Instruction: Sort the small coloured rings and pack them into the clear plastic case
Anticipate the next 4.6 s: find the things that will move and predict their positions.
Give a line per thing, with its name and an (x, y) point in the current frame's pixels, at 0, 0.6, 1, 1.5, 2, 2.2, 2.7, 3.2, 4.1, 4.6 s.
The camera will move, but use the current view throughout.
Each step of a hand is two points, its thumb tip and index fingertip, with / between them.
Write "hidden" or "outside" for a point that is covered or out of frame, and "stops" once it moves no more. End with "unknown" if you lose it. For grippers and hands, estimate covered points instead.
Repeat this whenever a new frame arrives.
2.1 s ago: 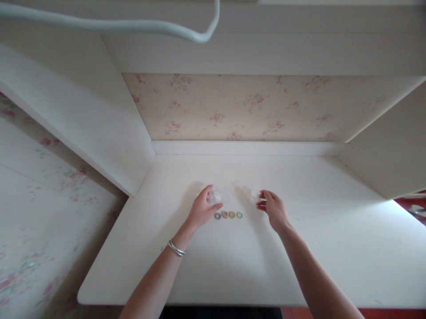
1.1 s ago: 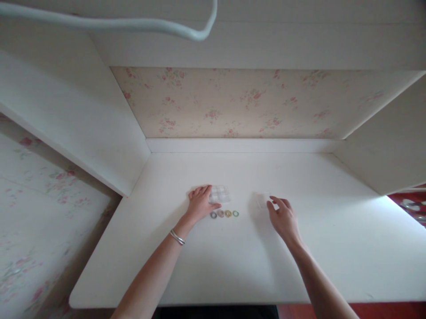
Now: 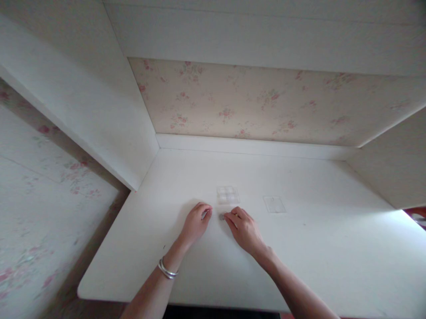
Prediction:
small grey ring: (224, 216) (227, 191) (223, 191) (223, 191) (223, 191) (223, 191) hidden hidden hidden hidden
small grey ring: hidden hidden hidden hidden (225, 215) (226, 205) (229, 191) hidden hidden hidden
small grey ring: hidden hidden hidden hidden hidden hidden hidden hidden (227, 209) (225, 192)
left hand: (211, 210)/(214, 210) (210, 212)/(214, 212) (213, 213)/(216, 214) (225, 222)/(228, 219) (225, 215)/(227, 215) (226, 208)/(227, 206) (228, 193)/(230, 191) (213, 211)/(216, 209) (215, 216)/(218, 217) (214, 217)/(218, 217)
right hand: (228, 218)/(224, 218) (229, 191)/(226, 192) (255, 206)/(251, 205) (262, 211)/(256, 211) (265, 211)/(258, 211) (265, 211)/(258, 211) (266, 212)/(259, 211) (237, 227)/(231, 223) (230, 211)/(227, 211) (229, 192)/(227, 194)

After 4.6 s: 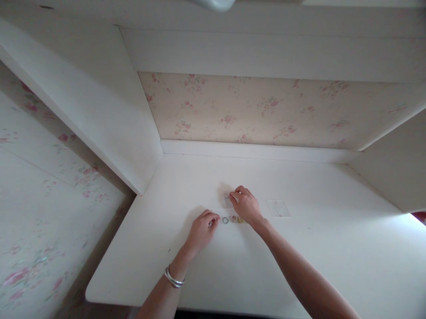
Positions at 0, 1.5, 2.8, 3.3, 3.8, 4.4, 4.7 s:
small grey ring: hidden hidden (227, 220) (232, 207) (233, 194) hidden hidden
small grey ring: hidden hidden hidden (225, 222) (225, 222) (224, 220) (226, 204)
left hand: (218, 220)/(222, 220) (231, 216)/(232, 217) (214, 208)/(217, 208) (221, 219)/(224, 221) (223, 226)/(225, 226) (223, 221)/(222, 224) (226, 206)/(226, 207)
right hand: (232, 195)/(230, 197) (266, 219)/(261, 218) (231, 224)/(231, 228) (235, 208)/(231, 209) (235, 194)/(233, 196) (264, 211)/(260, 211) (269, 217)/(264, 216)

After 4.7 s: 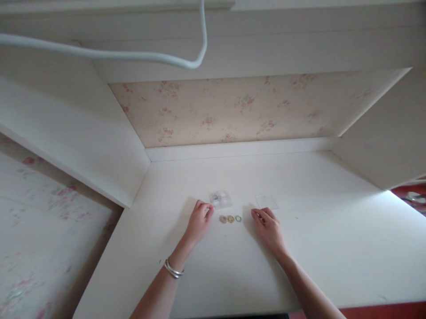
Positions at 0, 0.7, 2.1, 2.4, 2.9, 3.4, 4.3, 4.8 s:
small pink ring: hidden hidden hidden hidden hidden (224, 220) (220, 203) hidden
left hand: (212, 208)/(213, 209) (210, 202)/(211, 202) (209, 222)/(211, 224) (209, 222)/(211, 224) (220, 226)/(223, 225) (225, 224)/(228, 224) (218, 205)/(222, 204) (212, 218)/(215, 218)
right hand: (255, 214)/(251, 213) (256, 209)/(253, 210) (221, 206)/(218, 207) (223, 203)/(220, 203) (250, 209)/(247, 208) (252, 208)/(248, 207) (252, 209)/(248, 207) (230, 225)/(225, 223)

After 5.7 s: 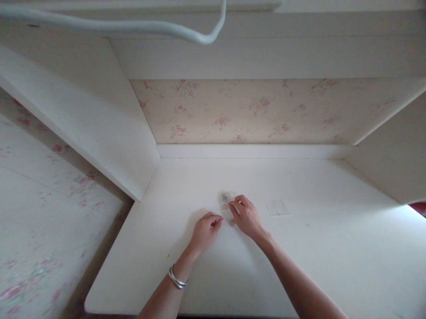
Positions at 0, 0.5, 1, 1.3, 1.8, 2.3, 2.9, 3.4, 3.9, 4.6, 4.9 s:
small pink ring: hidden hidden (236, 222) (236, 223) (231, 204) hidden hidden hidden hidden hidden hidden
small pink ring: hidden hidden hidden hidden hidden hidden (232, 225) (230, 215) (234, 205) hidden hidden
small pink ring: hidden hidden hidden hidden hidden hidden hidden (229, 225) (229, 225) (232, 226) (231, 210)
left hand: (221, 221)/(225, 221) (222, 221)/(226, 222) (235, 227)/(237, 225) (237, 226)/(239, 228) (230, 206)/(231, 207) (224, 215)/(227, 216) (222, 223)/(226, 225) (221, 224)/(226, 225) (221, 225)/(225, 226) (231, 230)/(234, 234) (231, 216)/(233, 217)
right hand: (232, 206)/(228, 206) (248, 210)/(245, 209) (259, 217)/(254, 215) (261, 217)/(256, 215) (262, 216)/(257, 214) (249, 226)/(243, 223) (236, 227)/(233, 230) (234, 217)/(231, 218) (236, 206)/(234, 207) (259, 221)/(254, 220) (262, 221)/(257, 221)

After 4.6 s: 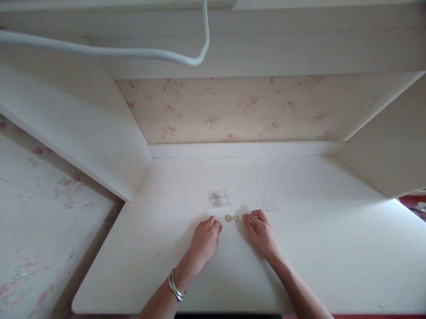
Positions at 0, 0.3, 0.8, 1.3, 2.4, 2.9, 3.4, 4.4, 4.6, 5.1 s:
small pink ring: (220, 224) (218, 208) (218, 204) hidden hidden hidden hidden hidden hidden hidden
small yellow ring: hidden hidden hidden (229, 218) (229, 204) hidden hidden hidden hidden hidden
left hand: (219, 228)/(221, 232) (218, 214)/(220, 215) (217, 207)/(218, 207) (217, 226)/(220, 228) (215, 228)/(218, 230) (227, 226)/(229, 222) (232, 222)/(234, 223) (220, 209)/(223, 208) (217, 217)/(220, 217) (216, 219)/(219, 220)
right hand: (245, 218)/(242, 218) (249, 219)/(244, 218) (248, 220)/(244, 219) (233, 222)/(228, 220) (232, 205)/(228, 204) (248, 214)/(244, 213) (250, 213)/(245, 212) (245, 218)/(241, 216) (235, 226)/(231, 222) (232, 221)/(227, 220)

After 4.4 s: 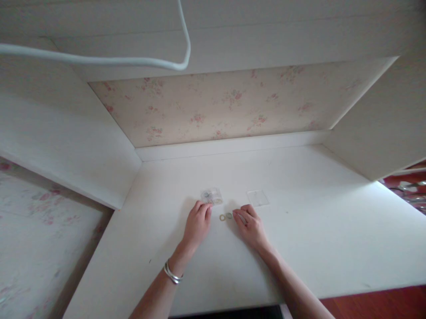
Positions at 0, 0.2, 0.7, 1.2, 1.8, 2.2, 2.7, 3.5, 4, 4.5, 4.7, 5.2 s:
small yellow ring: hidden hidden (218, 218) (215, 200) hidden hidden hidden hidden hidden hidden hidden hidden
small yellow ring: hidden hidden hidden hidden (220, 218) (222, 218) (220, 199) hidden hidden hidden hidden hidden
left hand: (211, 209)/(214, 207) (208, 217)/(212, 216) (206, 219)/(210, 219) (205, 221)/(209, 221) (219, 225)/(222, 222) (222, 221)/(224, 223) (219, 201)/(222, 203) (205, 212)/(208, 214) (204, 215)/(208, 215) (203, 217)/(207, 217) (205, 217)/(209, 218) (226, 222)/(227, 220)
right hand: (236, 215)/(232, 214) (226, 224)/(223, 221) (223, 219)/(218, 219) (217, 201)/(215, 202) (233, 208)/(231, 208) (236, 208)/(233, 208) (237, 208)/(234, 207) (224, 219)/(222, 222) (219, 213)/(219, 213) (225, 197)/(224, 197) (237, 200)/(237, 200) (241, 208)/(240, 207)

